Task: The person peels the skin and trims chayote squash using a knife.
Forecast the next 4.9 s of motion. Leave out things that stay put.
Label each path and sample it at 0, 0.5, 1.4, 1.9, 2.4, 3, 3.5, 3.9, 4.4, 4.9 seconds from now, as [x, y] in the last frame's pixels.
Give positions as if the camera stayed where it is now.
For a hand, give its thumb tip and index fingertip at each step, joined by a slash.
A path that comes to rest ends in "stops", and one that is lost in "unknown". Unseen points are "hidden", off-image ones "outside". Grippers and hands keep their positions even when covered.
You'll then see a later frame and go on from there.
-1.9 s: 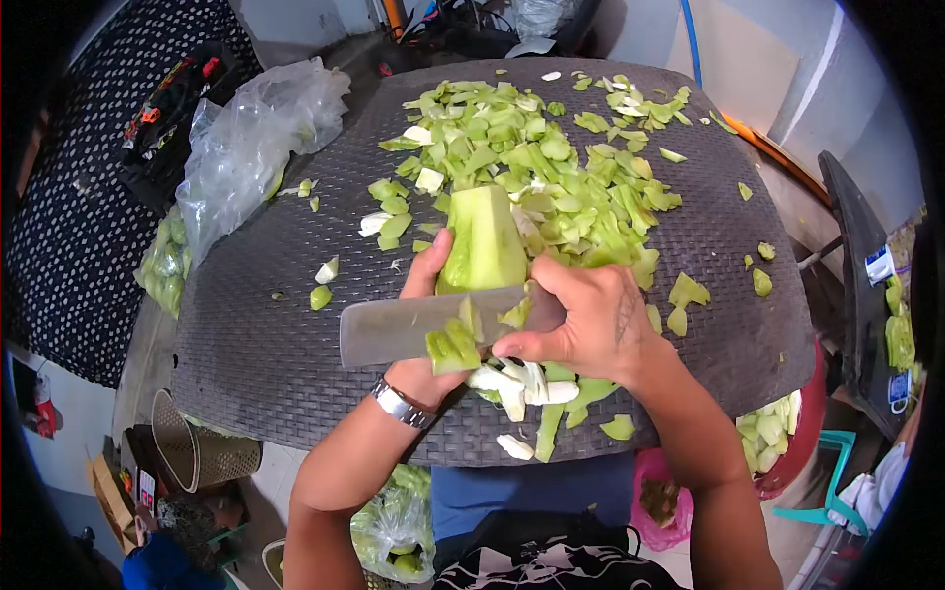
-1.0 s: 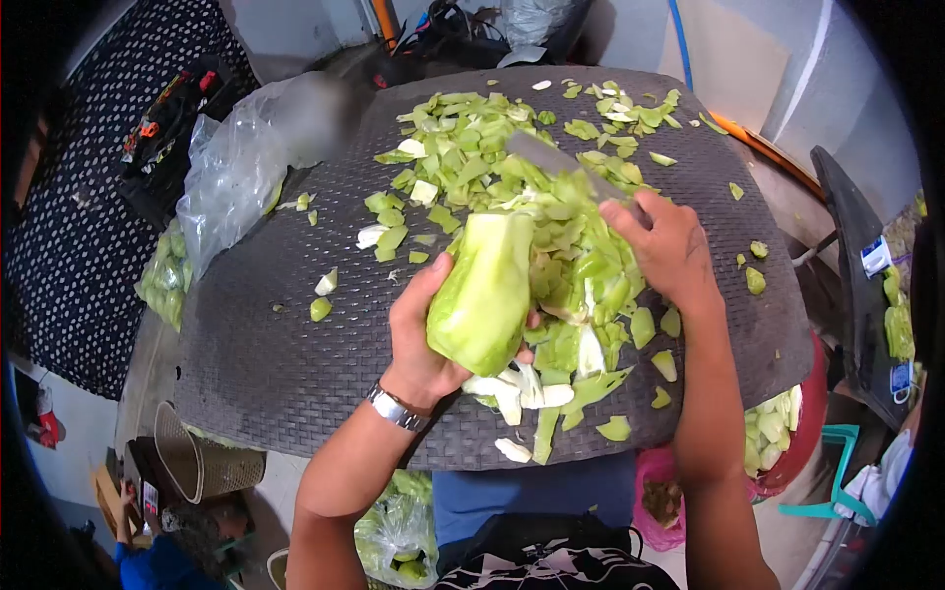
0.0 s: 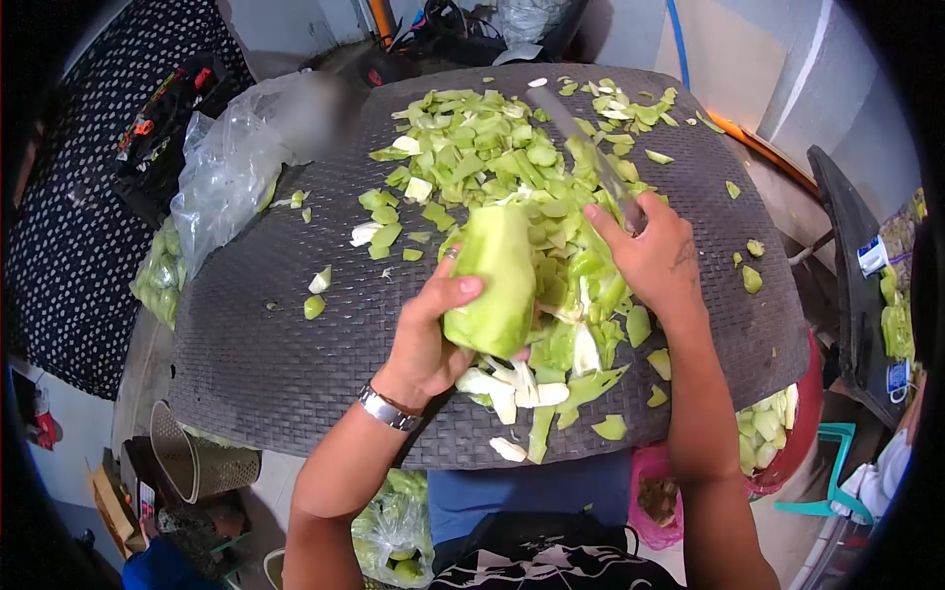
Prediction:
pale green chayote squash: [493, 280] [415, 250] [442, 257] [448, 257] [437, 260] [443, 264] [444, 285] [450, 260] [448, 263] [456, 290]
large black-handled knife: [602, 170] [854, 294] [631, 314] [455, 339] [462, 319] [462, 331] [491, 264] [460, 331] [450, 344] [509, 250]
left hand: [470, 272]/[504, 245] [373, 222]/[431, 211] [406, 228]/[456, 219] [411, 225]/[467, 213] [404, 234]/[451, 223] [411, 231]/[456, 225] [398, 228]/[445, 224] [404, 242]/[465, 228] [403, 242]/[465, 234] [401, 247]/[460, 228]
right hand: [590, 216]/[630, 229] [818, 268]/[748, 288] [614, 317]/[581, 366] [465, 385]/[487, 242] [474, 351]/[483, 238] [468, 369]/[508, 280] [504, 301]/[554, 268] [467, 369]/[515, 297] [461, 380]/[508, 294] [517, 289]/[570, 273]

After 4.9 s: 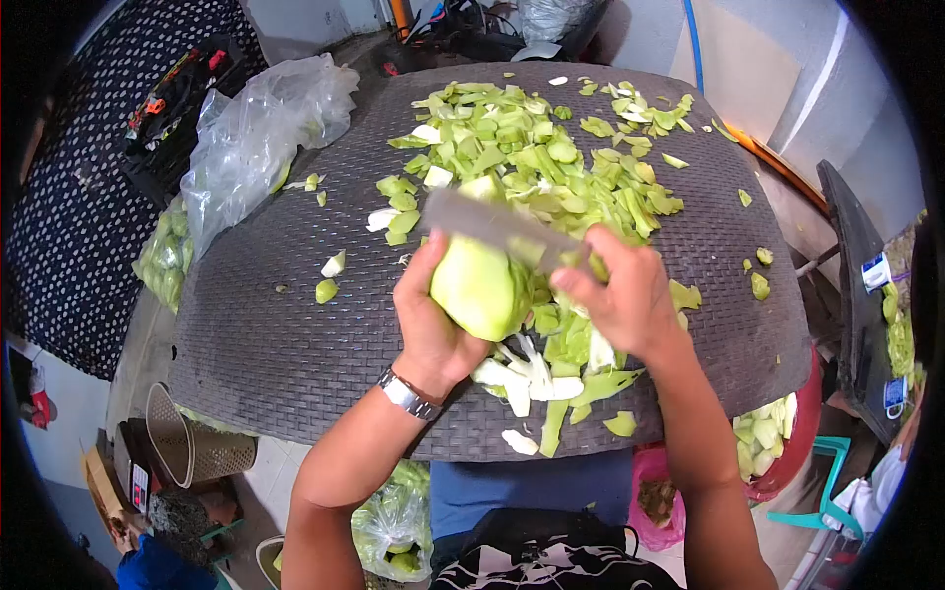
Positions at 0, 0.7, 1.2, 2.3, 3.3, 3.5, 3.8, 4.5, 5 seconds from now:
pale green chayote squash: [480, 277] [492, 262] [477, 263] [473, 257] [483, 244] [489, 249] [489, 243] [474, 243] [471, 256]
large black-handled knife: [534, 240] [529, 276] [592, 206] [569, 203] [517, 275] [496, 324] [509, 309] [489, 316] [578, 192]
left hand: [426, 231]/[486, 216] [439, 238]/[509, 236] [421, 213]/[488, 211] [436, 220]/[485, 214] [434, 227]/[485, 217] [440, 223]/[499, 213] [441, 219]/[502, 212] [436, 220]/[489, 215] [429, 224]/[477, 217]
right hand: [542, 279]/[591, 267] [538, 310]/[595, 262] [606, 230]/[644, 258] [580, 242]/[626, 250] [534, 311]/[586, 279] [508, 355]/[560, 295] [527, 336]/[578, 283] [500, 345]/[558, 299] [586, 234]/[630, 250]

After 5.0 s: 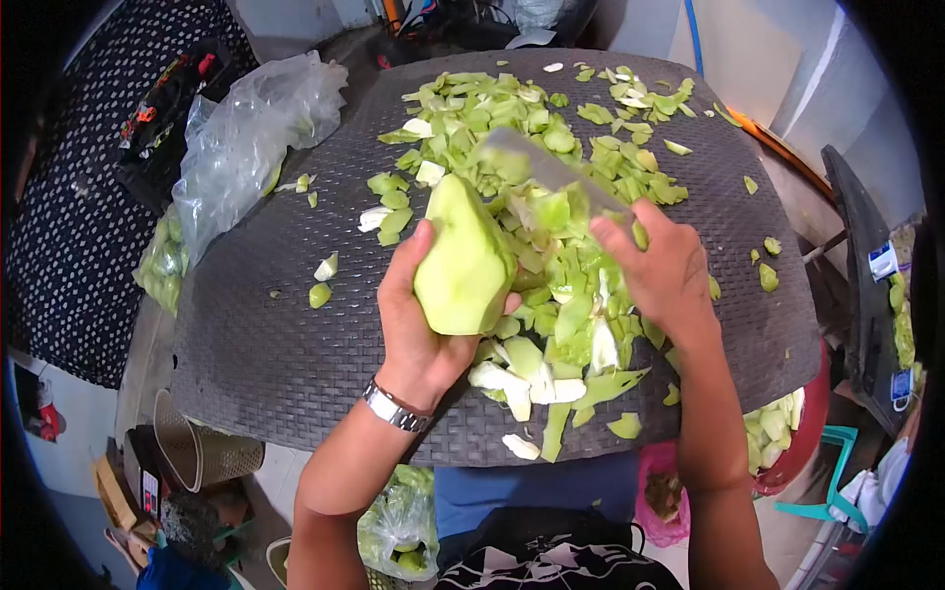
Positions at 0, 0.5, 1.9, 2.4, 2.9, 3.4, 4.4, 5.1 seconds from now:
pale green chayote squash: [462, 258] [481, 248] [494, 253] [496, 245] [497, 247] [482, 270] [495, 286] [500, 291]
large black-handled knife: [576, 184] [485, 331] [484, 334] [494, 308] [493, 321] [594, 188] [617, 180] [535, 345]
left hand: [416, 226]/[468, 215] [435, 229]/[494, 220] [451, 227]/[518, 220] [452, 238]/[503, 231] [457, 227]/[515, 221] [440, 229]/[507, 226] [456, 248]/[523, 245] [459, 249]/[527, 253]
right hand: [585, 230]/[632, 244] [502, 362]/[562, 300] [501, 368]/[561, 298] [514, 334]/[577, 288] [508, 351]/[560, 294] [605, 224]/[642, 244] [626, 215]/[665, 235] [557, 398]/[606, 361]

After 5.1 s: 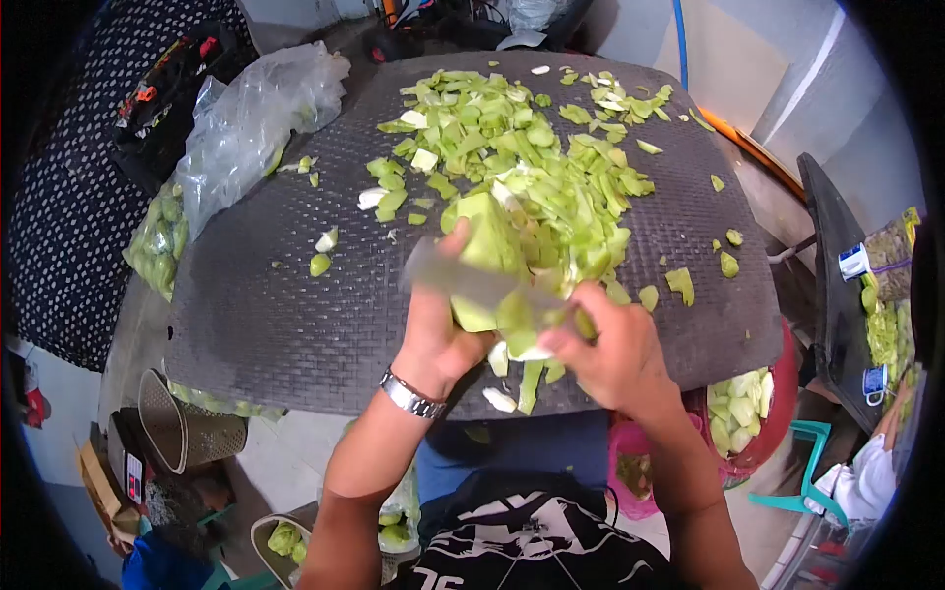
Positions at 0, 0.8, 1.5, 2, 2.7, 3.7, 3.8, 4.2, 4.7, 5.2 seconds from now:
pale green chayote squash: [486, 254] [495, 358] [506, 340] [510, 327] [502, 398] [387, 326] [386, 328] [384, 330] stops
large black-handled knife: [514, 295] [581, 269] [513, 380] [506, 374] [545, 324] [591, 285] stops
left hand: [454, 217]/[508, 225] [456, 314]/[528, 308] [457, 335]/[521, 323] [458, 322]/[512, 310] [451, 365]/[528, 347] [335, 315]/[394, 291] [334, 316]/[393, 292] [334, 318]/[391, 293] [333, 319]/[391, 294] [327, 323]/[391, 287]
right hand: [532, 338]/[573, 317] [598, 305]/[633, 309] [527, 409]/[575, 358] [530, 394]/[575, 366] [559, 355]/[604, 332] [466, 445]/[472, 418] [468, 440]/[467, 420] [451, 478]/[436, 468] [560, 437]/[561, 414] [565, 475]/[550, 460]

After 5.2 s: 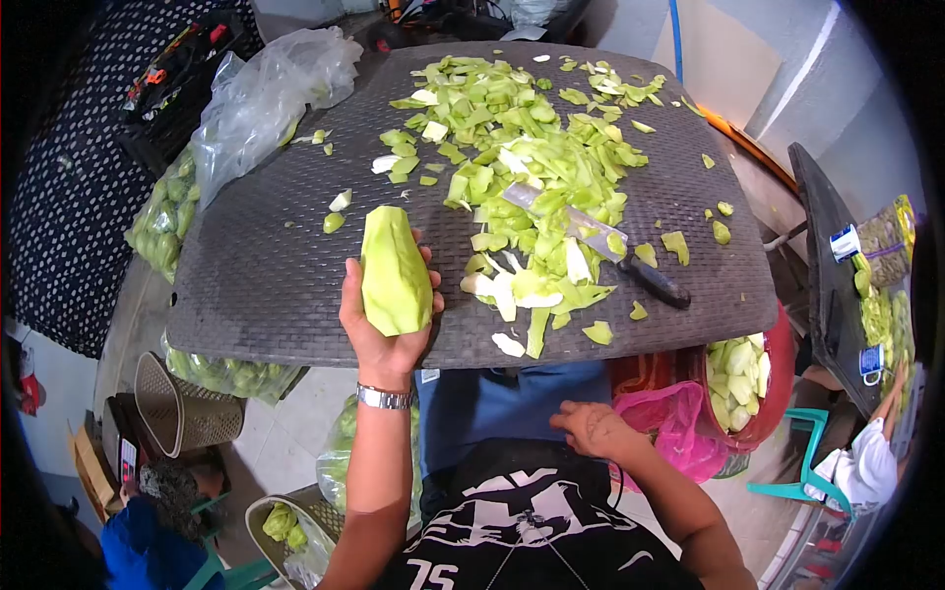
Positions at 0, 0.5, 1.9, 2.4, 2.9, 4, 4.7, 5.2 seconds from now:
pale green chayote squash: [394, 273] [399, 277] [400, 280] [398, 279] [399, 279] [508, 371] [513, 372] [507, 383]
large black-handled knife: [594, 233] [594, 233] [594, 233] [594, 234] [664, 169] [567, 195] [476, 212] [485, 244]
left hand: [345, 260]/[407, 231] [349, 259]/[412, 231] [353, 259]/[413, 231] [352, 261]/[409, 233] [351, 259]/[412, 232] [472, 374]/[547, 328] [496, 417]/[540, 336] [497, 412]/[541, 346]
right hand: [570, 440]/[555, 426] [586, 447]/[574, 437] [594, 334]/[600, 317] [634, 281]/[648, 249] [655, 231]/[668, 215] [566, 230]/[546, 282] [492, 243]/[491, 287] [508, 242]/[524, 250]

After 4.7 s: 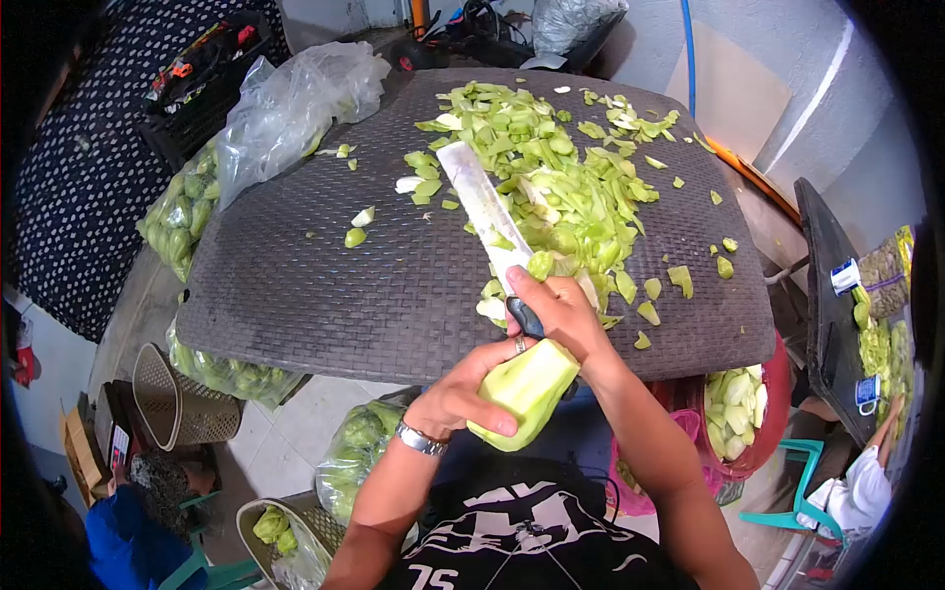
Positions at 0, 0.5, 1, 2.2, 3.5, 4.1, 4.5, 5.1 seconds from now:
pale green chayote squash: [526, 392] [520, 402] [498, 404] [439, 352] [482, 364] [578, 396] [500, 348] [528, 293]
large black-handled knife: [499, 240] [506, 271] [477, 273] [403, 241] [441, 241] [573, 246] [611, 205] [542, 362]
pile of green chayote peels: [549, 183] [549, 183] [534, 181] [526, 148] [521, 133] [551, 133] stops
left hand: [510, 432]/[552, 360] [511, 428]/[552, 369] [494, 436]/[523, 366] [424, 383]/[463, 317] [482, 406]/[503, 335] [590, 432]/[601, 360] [447, 308]/[515, 307] [496, 265]/[540, 269]
right hand: [513, 271]/[508, 312] [526, 270]/[539, 278] [566, 247]/[580, 214] [626, 221]/[654, 181] [618, 141]/[623, 135] [558, 268]/[554, 274] [599, 227]/[623, 227] [535, 407]/[572, 283]

